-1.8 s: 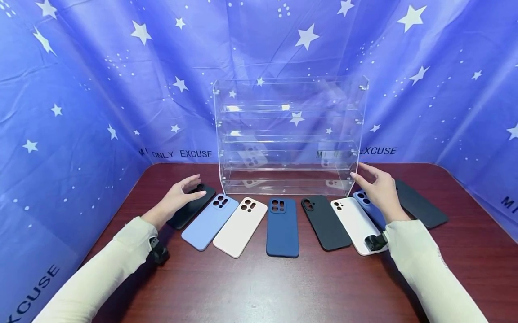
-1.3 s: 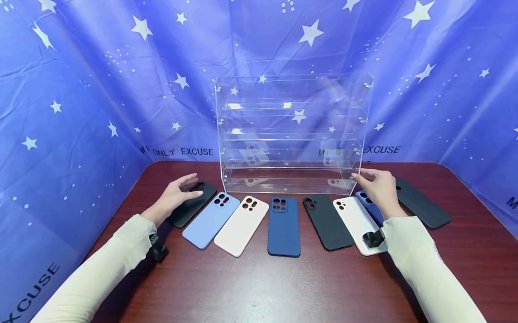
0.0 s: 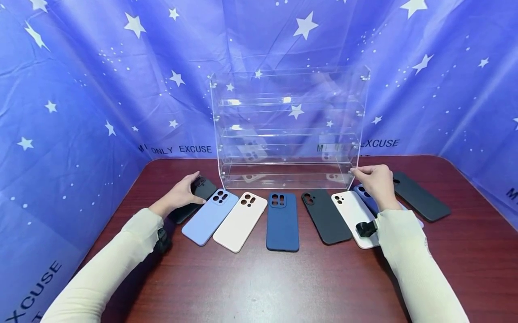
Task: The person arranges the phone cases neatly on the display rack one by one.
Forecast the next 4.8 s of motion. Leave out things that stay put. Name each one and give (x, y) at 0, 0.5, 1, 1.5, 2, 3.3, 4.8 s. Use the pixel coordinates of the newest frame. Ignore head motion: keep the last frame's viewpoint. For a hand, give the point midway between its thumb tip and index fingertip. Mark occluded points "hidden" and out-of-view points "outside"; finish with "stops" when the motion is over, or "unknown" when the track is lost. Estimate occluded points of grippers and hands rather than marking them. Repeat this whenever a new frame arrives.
black phone case: (193, 200) (188, 203) (186, 203) (187, 172) (215, 141) (313, 59) (319, 58)
left hand: (204, 188) (197, 184) (199, 182) (193, 152) (213, 124) (303, 38) (312, 33)

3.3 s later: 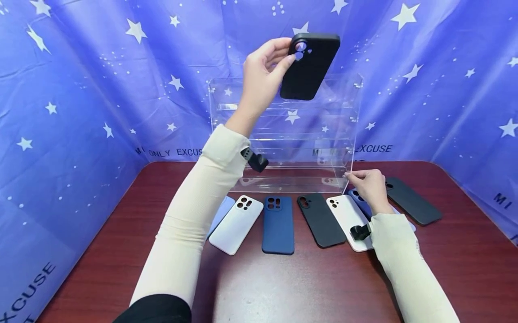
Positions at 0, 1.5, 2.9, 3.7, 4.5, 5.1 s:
left hand: (299, 46) (307, 42) (282, 76) (232, 173) (215, 199) (219, 203)

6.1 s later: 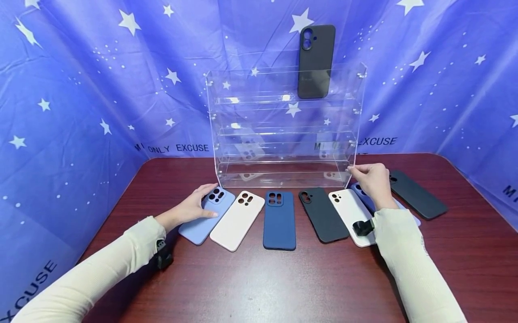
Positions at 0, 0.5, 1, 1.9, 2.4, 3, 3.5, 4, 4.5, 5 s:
light blue phone case: (206, 215) (207, 215) (204, 215) (202, 193) (216, 130) (249, 64) (255, 30) (254, 37) (252, 55) (253, 63)
left hand: (221, 200) (217, 197) (212, 195) (212, 173) (219, 110) (247, 44) (249, 8) (243, 15) (242, 32) (244, 43)

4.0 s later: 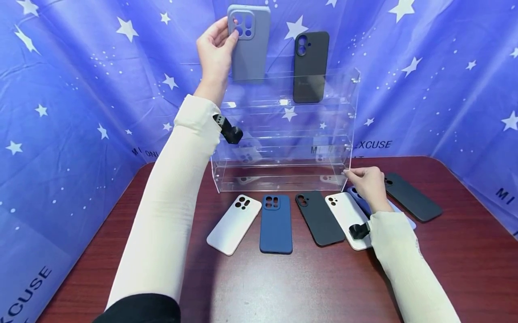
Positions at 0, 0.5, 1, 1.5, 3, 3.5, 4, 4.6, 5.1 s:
light blue phone case: (249, 43) (248, 60) (248, 69) stops
left hand: (239, 22) (238, 39) (240, 48) (228, 57) (242, 201) (246, 205) (247, 207) (250, 208) (247, 203)

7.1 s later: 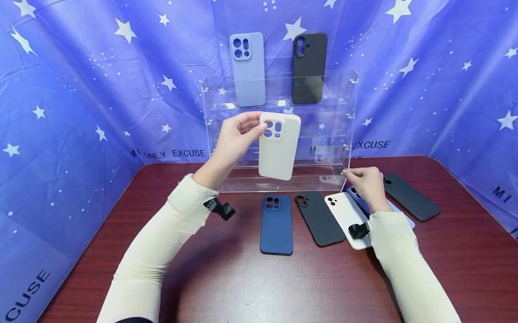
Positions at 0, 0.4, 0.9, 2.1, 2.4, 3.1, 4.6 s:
cream phone case: (279, 146) (291, 110) (299, 72) (310, 95) (313, 102) stops
left hand: (270, 119) (280, 84) (283, 48) (303, 66) (305, 75) (300, 84) (279, 201)

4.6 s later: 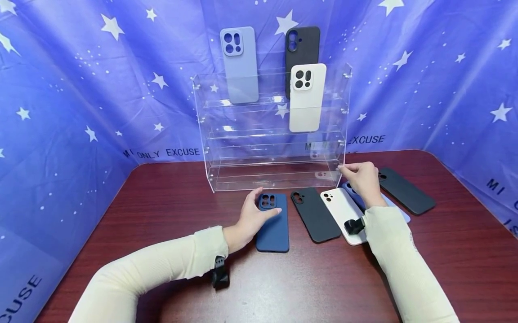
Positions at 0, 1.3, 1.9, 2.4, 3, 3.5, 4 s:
navy blue phone case: (273, 223) (273, 223) (273, 221) (261, 212) (249, 182) (253, 136) (250, 88)
left hand: (275, 199) (282, 202) (281, 196) (268, 185) (260, 159) (253, 112) (237, 59)

